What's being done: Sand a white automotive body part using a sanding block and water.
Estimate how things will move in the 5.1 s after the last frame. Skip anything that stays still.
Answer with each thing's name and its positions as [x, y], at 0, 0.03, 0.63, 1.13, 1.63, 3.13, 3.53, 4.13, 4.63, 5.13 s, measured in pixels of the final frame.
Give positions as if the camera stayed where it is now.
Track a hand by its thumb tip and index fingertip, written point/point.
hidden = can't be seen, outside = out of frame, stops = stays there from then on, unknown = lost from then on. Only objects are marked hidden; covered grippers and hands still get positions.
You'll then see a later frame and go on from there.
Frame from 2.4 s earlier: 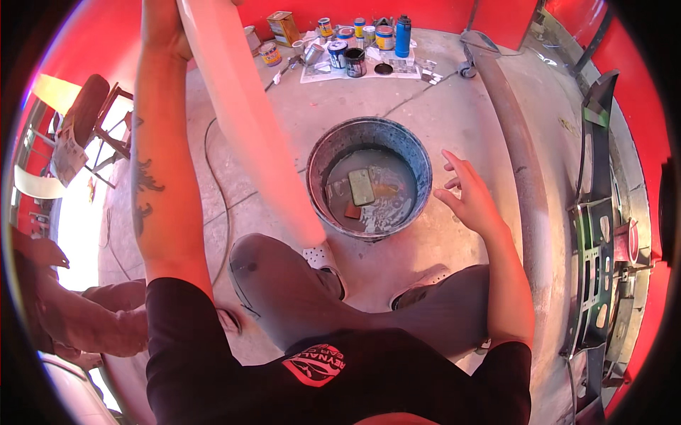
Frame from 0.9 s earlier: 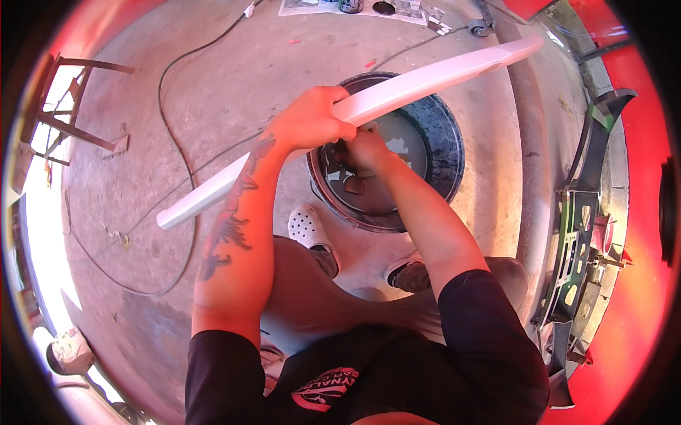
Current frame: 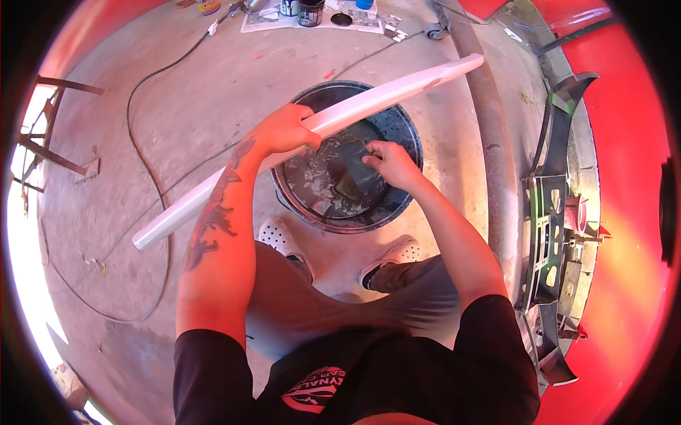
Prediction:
green rectangular sanding block: [350, 187] [350, 187] [350, 187] [350, 187] [318, 194] [338, 168] stops
yellow-brown sandpaper sheet: hidden hidden hidden hidden hidden hidden hidden [365, 166] [397, 167] hidden
left hand: [314, 144]/[314, 129] [314, 145]/[314, 130] [317, 152]/[312, 129] [325, 155]/[315, 126] [322, 152]/[311, 127] stops
right hand: [363, 161]/[366, 159] [362, 164]/[364, 160] [365, 147]/[362, 140] [353, 186]/[356, 180] [328, 189]/[321, 179] [349, 128]/[351, 122] [347, 147]/[344, 135] [363, 159]/[371, 155] [407, 173]/[413, 150] [382, 182]/[393, 145]

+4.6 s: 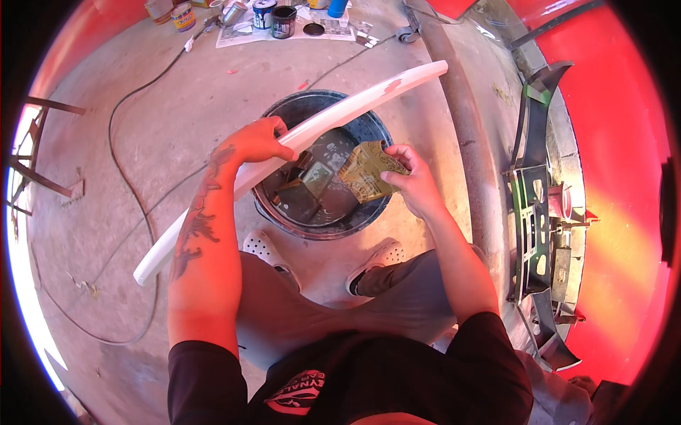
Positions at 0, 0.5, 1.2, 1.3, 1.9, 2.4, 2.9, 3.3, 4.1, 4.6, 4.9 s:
yellow-brown sandpaper sheet: [369, 170] hidden hidden hidden [346, 189] [345, 174] hidden hidden [353, 170] [326, 190] [310, 201]
left hand: [292, 159]/[281, 136] [291, 159]/[280, 137] [304, 160]/[291, 138] [298, 164]/[286, 141] [298, 161]/[286, 138] [296, 158]/[285, 137] [295, 161]/[285, 138] [298, 161]/[288, 137] [291, 161]/[280, 136] [293, 164]/[281, 136] [288, 170]/[279, 122]
right hand: [380, 175]/[384, 152] [355, 186]/[363, 149] [321, 164]/[318, 154] [327, 177]/[325, 169] [342, 175]/[338, 172] [348, 158]/[347, 155] [311, 210]/[309, 200] [306, 189]/[306, 186] [339, 178]/[342, 164] [325, 181]/[326, 172] [321, 175]/[332, 164]

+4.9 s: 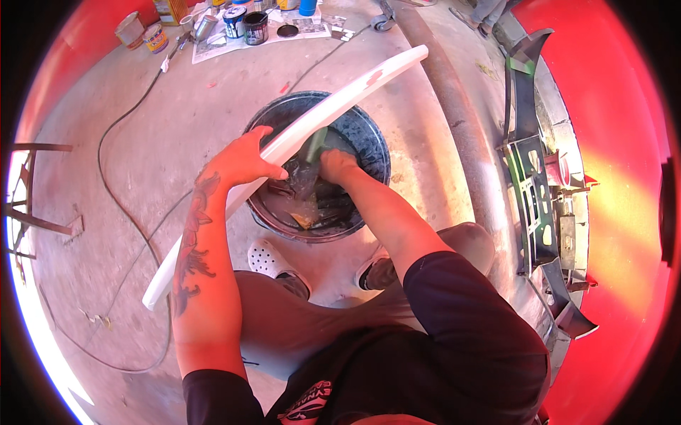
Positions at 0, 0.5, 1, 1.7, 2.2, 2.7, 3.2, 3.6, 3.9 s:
long white automotive trim part: [275, 154] [274, 145] [292, 140] [283, 147] [283, 142] stops
dark gray sandpaper sheet: hidden [327, 157] [350, 118] [345, 114] [361, 104] [341, 115] [353, 108] [333, 118] [331, 121]
left hand: [282, 176]/[267, 130] [276, 167]/[271, 135] [291, 168]/[290, 140] [286, 173]/[286, 143] [286, 167]/[286, 139] stops
right hand: [317, 176]/[326, 164] [336, 160]/[343, 148] [352, 152]/[343, 116] [350, 153]/[339, 117] [354, 146]/[345, 109] [343, 156]/[333, 120] [343, 150]/[337, 116] [335, 156]/[326, 122] [338, 153]/[329, 119]

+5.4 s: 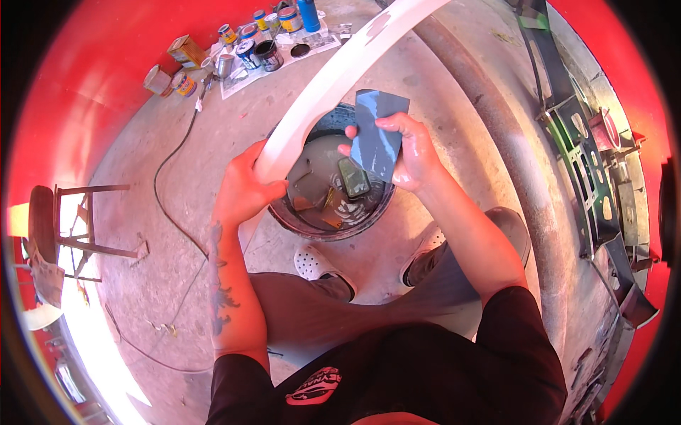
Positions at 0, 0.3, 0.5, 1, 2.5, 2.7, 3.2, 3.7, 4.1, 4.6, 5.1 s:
long white automotive trim part: [275, 161] [285, 166] [290, 166] [282, 164] [300, 169] [296, 170] [299, 173] [279, 176] [283, 179] [277, 185] [279, 186]
dark gray sandpaper sheet: [378, 133] [357, 123] [333, 144] [347, 123] [369, 122] [374, 114] [360, 128] [383, 107] [339, 138] [361, 115] [399, 90]
left hand: [282, 183]/[278, 148] [294, 186]/[290, 152] [298, 187]/[295, 153] [291, 185]/[288, 153] [310, 186]/[306, 157] [311, 188]/[305, 158] [319, 187]/[310, 159] [285, 201]/[284, 167] [290, 202]/[288, 166] [287, 208]/[285, 173] [286, 207]/[286, 174]
right hand: [375, 116]/[360, 107] [361, 141]/[348, 106] [348, 157]/[331, 128] [352, 149]/[334, 119] [375, 137]/[352, 110] [374, 136]/[351, 110] [372, 144]/[344, 117] [387, 125]/[379, 87] [358, 158]/[335, 129] [378, 136]/[354, 106] [393, 125]/[377, 90]

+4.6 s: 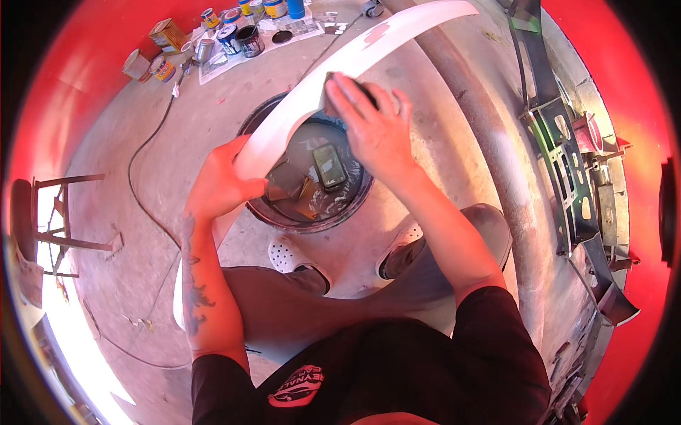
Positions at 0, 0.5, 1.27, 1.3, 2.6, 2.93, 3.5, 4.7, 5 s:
long white automotive trim part: [254, 160] [257, 161] [254, 160] [254, 160] [241, 155] [244, 156] [255, 147] [261, 150] [269, 149]
dark gray sandpaper sheet: [344, 93] [382, 72] [324, 115] [311, 126] [409, 74] [356, 96] [342, 103] [299, 137] [352, 79]
left hand: [263, 183]/[264, 149] [262, 182]/[264, 151] [260, 185]/[264, 157] [260, 185]/[265, 157] [242, 175]/[256, 152] [233, 182]/[260, 158] [246, 185]/[261, 160] [272, 168]/[261, 128] [279, 167]/[267, 124]
right hand: [359, 116]/[337, 84] [375, 107]/[360, 72] [331, 144]/[311, 111] [327, 149]/[305, 118] [403, 86]/[409, 52] [363, 110]/[348, 74] [344, 123]/[332, 91] [326, 149]/[296, 113] [357, 115]/[342, 73]

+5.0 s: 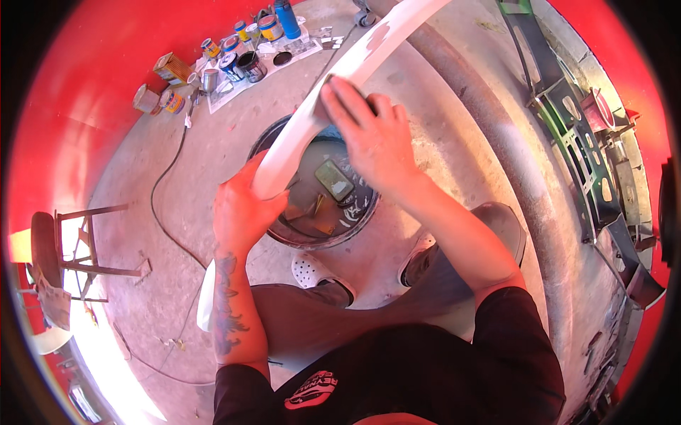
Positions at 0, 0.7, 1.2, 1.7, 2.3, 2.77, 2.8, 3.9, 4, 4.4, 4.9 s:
long white automotive trim part: [272, 175] [263, 172] [264, 157] [261, 161] [283, 170] [285, 171] [285, 172] [282, 177] stops
dark gray sandpaper sheet: [338, 98] [351, 100] [331, 110] [310, 121] [315, 126] [297, 155] [299, 153] [332, 109] [356, 82] [366, 80] [326, 120]
left hand: [283, 191]/[268, 152] [271, 187]/[256, 152] [267, 171]/[243, 141] [264, 179]/[255, 150] [286, 188]/[279, 155] [290, 188]/[281, 152] [289, 188]/[279, 152] [285, 194]/[276, 154] stops
right hand: [350, 132]/[328, 94] [355, 137]/[336, 106] [352, 183]/[351, 176] [337, 147]/[308, 122] [341, 150]/[314, 119] [324, 179]/[287, 154] [328, 171]/[292, 145] [357, 129]/[332, 100] [370, 112]/[350, 81] [376, 114]/[356, 81] [348, 149]/[322, 119]

